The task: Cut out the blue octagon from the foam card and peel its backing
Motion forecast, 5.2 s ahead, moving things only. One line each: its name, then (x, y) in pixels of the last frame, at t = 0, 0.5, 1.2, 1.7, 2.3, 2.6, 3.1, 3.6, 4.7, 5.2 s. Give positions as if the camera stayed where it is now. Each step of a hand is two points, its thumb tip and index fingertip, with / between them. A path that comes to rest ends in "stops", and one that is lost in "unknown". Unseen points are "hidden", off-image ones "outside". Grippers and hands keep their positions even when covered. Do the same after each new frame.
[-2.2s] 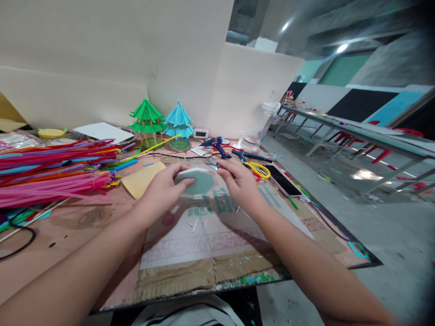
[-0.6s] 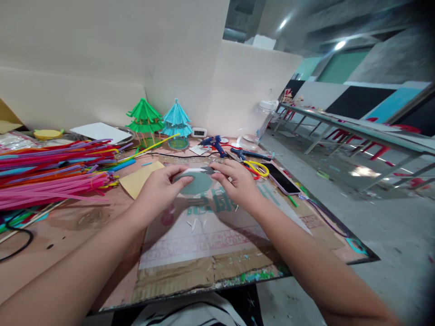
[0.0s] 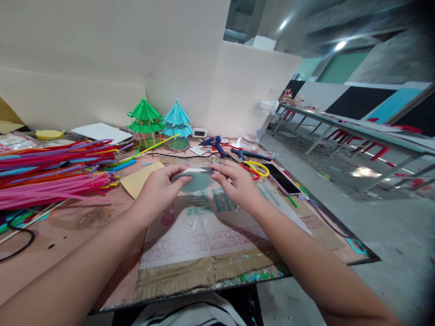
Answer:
small metal craft knife: (209, 170) (208, 172) (207, 171) (206, 175) (206, 174) (216, 173) (221, 174) (217, 164) (212, 167) (211, 168)
left hand: (191, 176)/(194, 172) (192, 178)/(194, 175) (190, 178)/(195, 174) (193, 180)/(197, 178) (194, 180)/(196, 175) (196, 176)/(189, 163) (196, 173)/(192, 162) (191, 174)/(192, 169) (194, 178)/(195, 172) (196, 180)/(198, 177)
right hand: (212, 175)/(206, 168) (211, 175)/(206, 170) (210, 176)/(205, 170) (210, 177)/(205, 173) (210, 176)/(205, 172) (208, 179)/(211, 173) (211, 175)/(211, 175) (223, 170)/(211, 156) (216, 173)/(208, 164) (214, 175)/(207, 164)

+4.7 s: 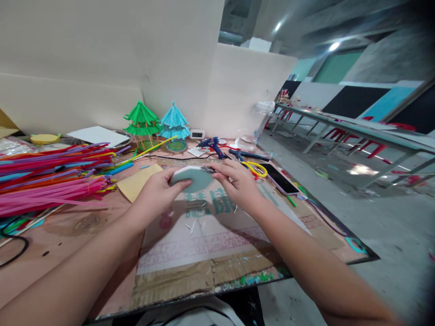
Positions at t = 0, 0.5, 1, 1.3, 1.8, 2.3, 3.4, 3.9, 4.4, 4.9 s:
small metal craft knife: (209, 168) (208, 170) (210, 169) (210, 170) (210, 169) (206, 170) (202, 174) (212, 167) (220, 167) (218, 178)
left hand: (191, 180)/(192, 174) (193, 182)/(195, 179) (195, 182)/(195, 178) (195, 182)/(195, 178) (194, 182)/(195, 177) (193, 182)/(195, 177) (194, 186)/(197, 181) (189, 182)/(194, 177) (192, 179)/(188, 171) (193, 180)/(193, 176)
right hand: (213, 174)/(205, 166) (211, 176)/(204, 166) (213, 175)/(206, 165) (213, 175)/(206, 167) (212, 175)/(205, 166) (211, 177)/(204, 168) (207, 180)/(200, 170) (214, 172)/(208, 162) (211, 173)/(210, 166) (209, 179)/(208, 175)

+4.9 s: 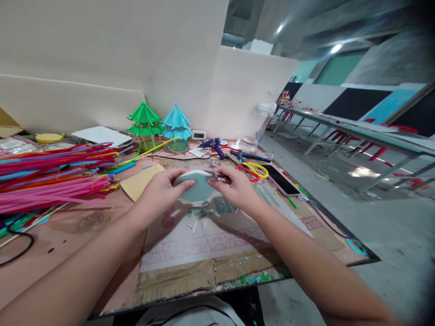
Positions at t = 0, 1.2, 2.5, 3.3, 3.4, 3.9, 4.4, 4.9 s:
light blue foam octagon: (196, 186) (195, 183) (194, 178) (196, 180) (193, 177) (194, 181) stops
small metal craft knife: (220, 178) (209, 172) (217, 164) (219, 170) (216, 165) (210, 169) stops
right hand: (211, 180)/(210, 176) (213, 175)/(209, 171) (220, 168)/(214, 161) (212, 174)/(213, 176) (215, 172)/(213, 169) (214, 174)/(209, 169) stops

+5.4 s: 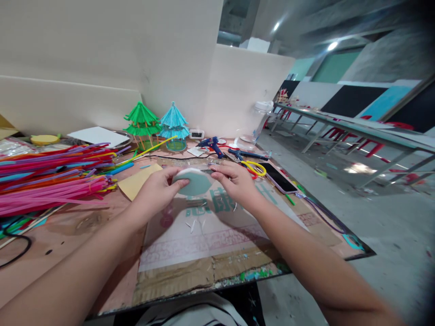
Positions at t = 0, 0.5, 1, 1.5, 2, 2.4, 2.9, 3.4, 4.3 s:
small metal craft knife: (207, 171) (205, 171) (205, 173) (205, 174) (206, 177) (214, 164) (204, 171) (206, 177) (208, 169)
left hand: (189, 180)/(190, 177) (189, 181)/(192, 176) (190, 183)/(192, 181) (190, 185)/(194, 182) (190, 185)/(194, 184) (181, 177)/(181, 179) (187, 181)/(191, 176) (188, 184)/(193, 179) (188, 180)/(189, 173)
right hand: (210, 173)/(206, 171) (208, 176)/(204, 169) (208, 175)/(204, 172) (205, 179)/(201, 171) (206, 177)/(201, 173) (218, 165)/(214, 158) (207, 177)/(203, 169) (204, 180)/(200, 174) (211, 172)/(207, 164)

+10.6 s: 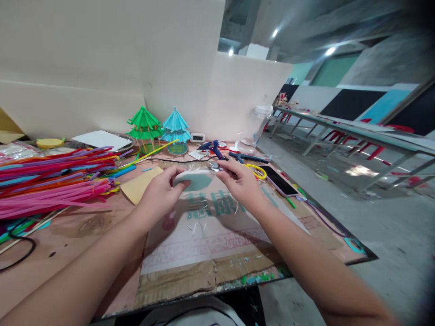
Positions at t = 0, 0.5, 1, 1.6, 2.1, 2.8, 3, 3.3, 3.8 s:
light blue foam octagon: (194, 179) (196, 183) (190, 177) (193, 172) (193, 174) (193, 183) (193, 181) (193, 181) (194, 192)
small metal craft knife: (215, 168) (210, 184) (223, 169) (206, 178) (208, 174) (204, 181) (211, 169) (216, 168) (213, 179)
left hand: (187, 182)/(189, 179) (188, 189)/(195, 183) (182, 181)/(187, 176) (177, 181)/(186, 177) (179, 181)/(186, 176) (183, 185)/(190, 180) (186, 183)/(189, 179) (190, 180)/(187, 172) (183, 168)/(183, 173)
right hand: (215, 173)/(213, 163) (213, 185)/(203, 182) (217, 174)/(217, 172) (209, 185)/(206, 173) (211, 181)/(207, 171) (207, 184)/(202, 177) (214, 174)/(209, 167) (211, 173)/(211, 171) (205, 182)/(209, 187)

